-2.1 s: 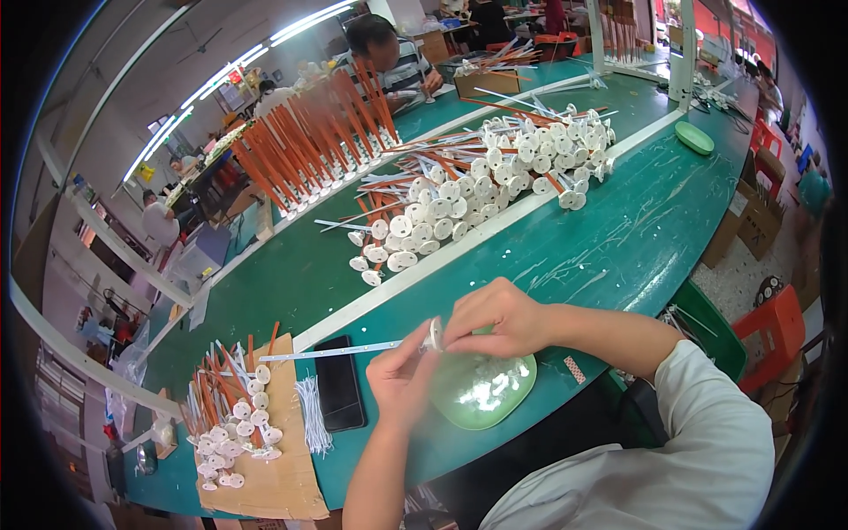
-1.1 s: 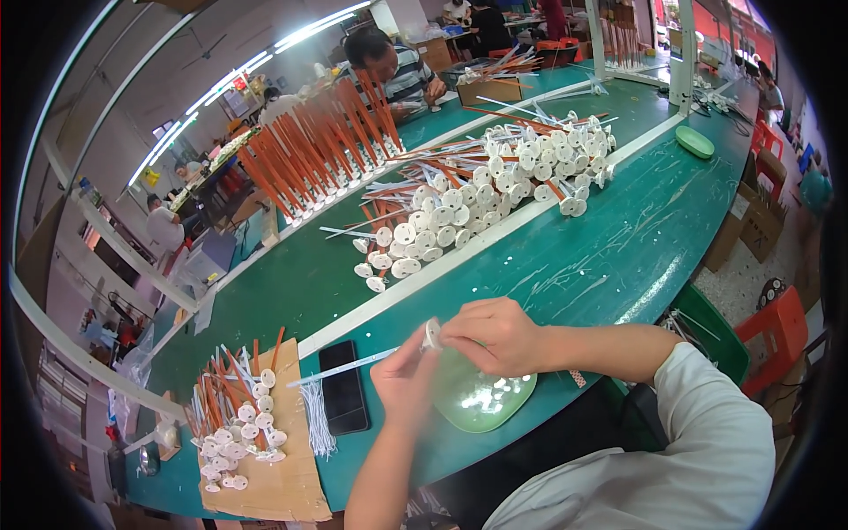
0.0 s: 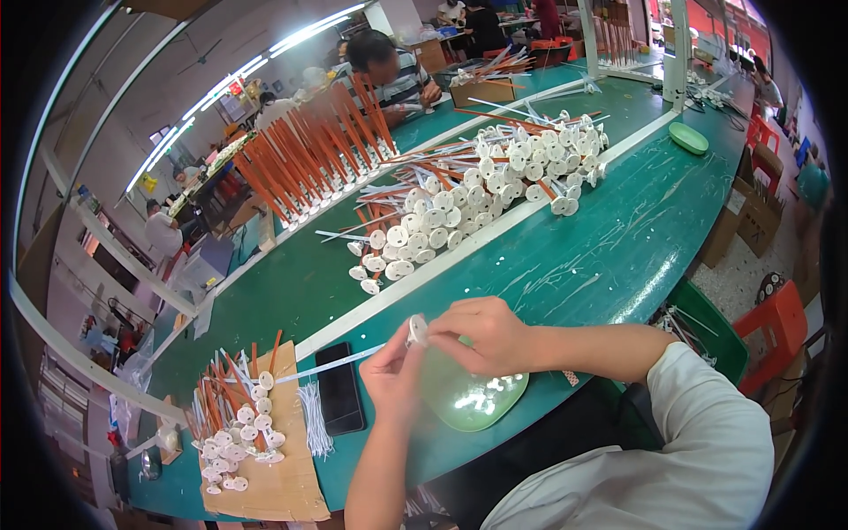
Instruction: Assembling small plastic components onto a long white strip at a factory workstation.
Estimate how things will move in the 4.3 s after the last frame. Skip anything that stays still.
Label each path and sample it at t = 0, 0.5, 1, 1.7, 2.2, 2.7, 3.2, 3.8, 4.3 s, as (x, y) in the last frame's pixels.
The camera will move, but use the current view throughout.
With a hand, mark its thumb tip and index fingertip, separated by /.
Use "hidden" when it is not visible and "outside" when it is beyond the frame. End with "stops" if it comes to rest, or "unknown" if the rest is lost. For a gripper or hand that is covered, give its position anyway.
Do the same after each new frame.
left hand: (423, 345)/(413, 319) (430, 347)/(420, 321) (427, 352)/(418, 325) (209, 417)/(208, 407) (202, 398)/(199, 376) (314, 376)/(307, 356) (348, 356)/(337, 330) (327, 378)/(305, 341) (396, 334)/(402, 336)
right hand: (436, 342)/(435, 335) (444, 338)/(437, 336) (438, 348)/(431, 341) (434, 315)/(435, 310) (446, 310)/(451, 302) (443, 301)/(451, 295) (442, 308)/(448, 305) (438, 295)/(443, 290) (475, 155)/(477, 152)

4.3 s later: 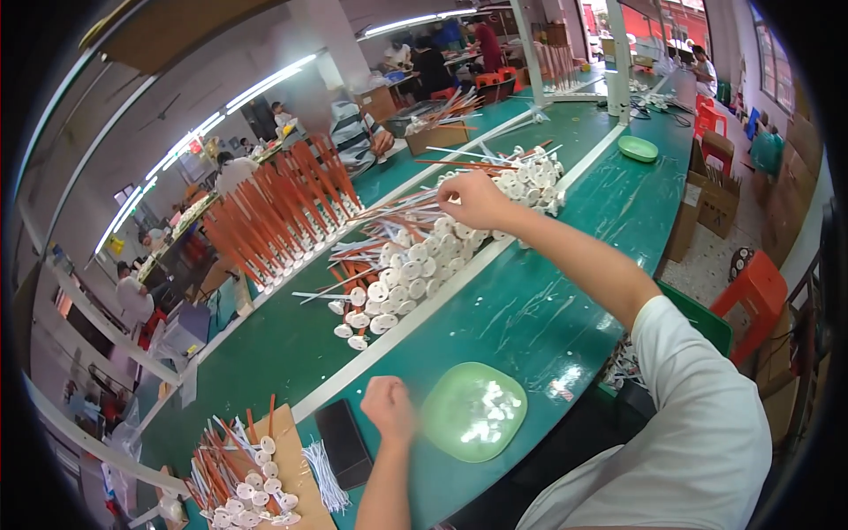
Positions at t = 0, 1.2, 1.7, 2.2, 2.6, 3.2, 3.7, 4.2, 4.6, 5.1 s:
white LED strip with round base: hidden (356, 346) (371, 342) (375, 342) (338, 352) (343, 352) (346, 352) (349, 352) (348, 352) (345, 383)
left hand: (391, 385)/(396, 386) (410, 386)/(416, 372) (419, 396)/(422, 382) (406, 391)/(410, 370) (389, 384)/(385, 367) (403, 384)/(394, 369) (401, 384)/(394, 369) (397, 386)/(392, 371) (395, 387)/(390, 371) (377, 398)/(377, 372)
right hand: (442, 205)/(443, 202) (425, 385)/(414, 374) (430, 392)/(425, 387) (422, 384)/(412, 374) (444, 388)/(436, 378) (466, 433)/(455, 427) (462, 425)/(459, 424) (460, 415)/(450, 419) (462, 418)/(456, 413) (418, 389)/(414, 389)

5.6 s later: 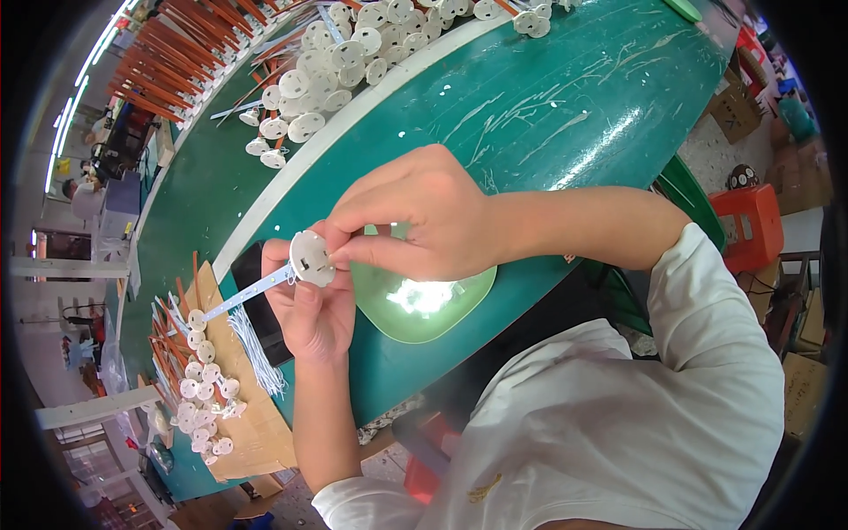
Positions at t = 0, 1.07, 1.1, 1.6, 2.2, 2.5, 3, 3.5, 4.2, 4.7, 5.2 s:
white LED strip with round base: (265, 284) (260, 294) (259, 295) (263, 306) (258, 306) (253, 293) (254, 304) (149, 313) hidden hidden hidden
left hand: (304, 284)/(294, 244) (307, 278)/(292, 255) (305, 279)/(291, 255) (318, 283)/(292, 256) (327, 278)/(304, 254) (300, 267)/(301, 251) (328, 271)/(315, 266) (193, 305)/(191, 290) (161, 417)/(148, 409) (290, 174)/(286, 174) (302, 198)/(328, 195)
right hand: (346, 249)/(340, 246) (346, 257)/(342, 252) (347, 259)/(341, 254) (356, 257)/(351, 252) (361, 257)/(350, 256) (345, 257)/(336, 248) (354, 254)/(342, 249) (501, 469)/(448, 460) (382, 178)/(363, 183) (404, 96)/(392, 75) (345, 118)/(338, 105)

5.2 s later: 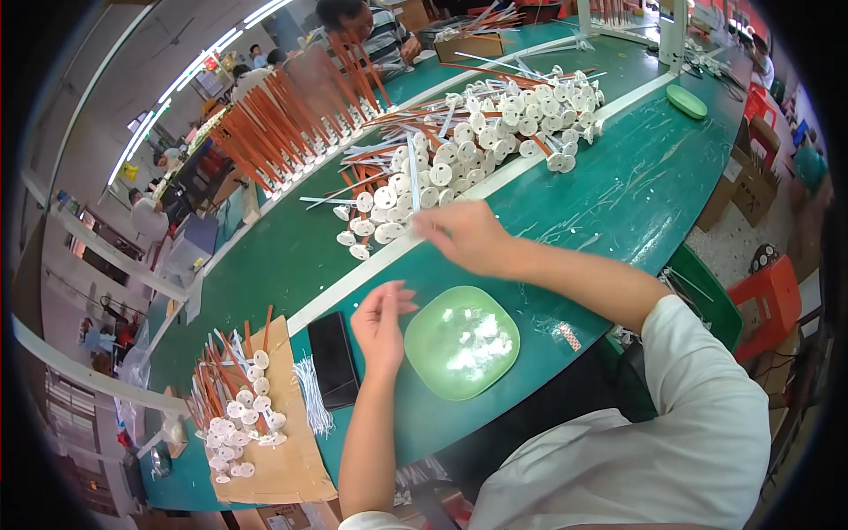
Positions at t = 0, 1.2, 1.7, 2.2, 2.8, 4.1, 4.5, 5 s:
white LED strip with round base: (415, 183) (348, 236) (339, 273) (345, 267) (346, 267) (354, 325) (370, 334) (365, 338)
left hand: (383, 285)/(401, 288) (411, 325)/(421, 310) (377, 301)/(390, 290) (394, 302)/(403, 290) (389, 303)/(401, 290) (373, 319)/(380, 289) (393, 326)/(394, 290) (408, 328)/(395, 292)
right hand: (423, 234)/(418, 223) (438, 314)/(416, 308) (467, 367)/(461, 361) (476, 364)/(473, 358) (473, 360)/(476, 353) (430, 307)/(428, 299) (432, 314)/(429, 308) (433, 318)/(434, 315)

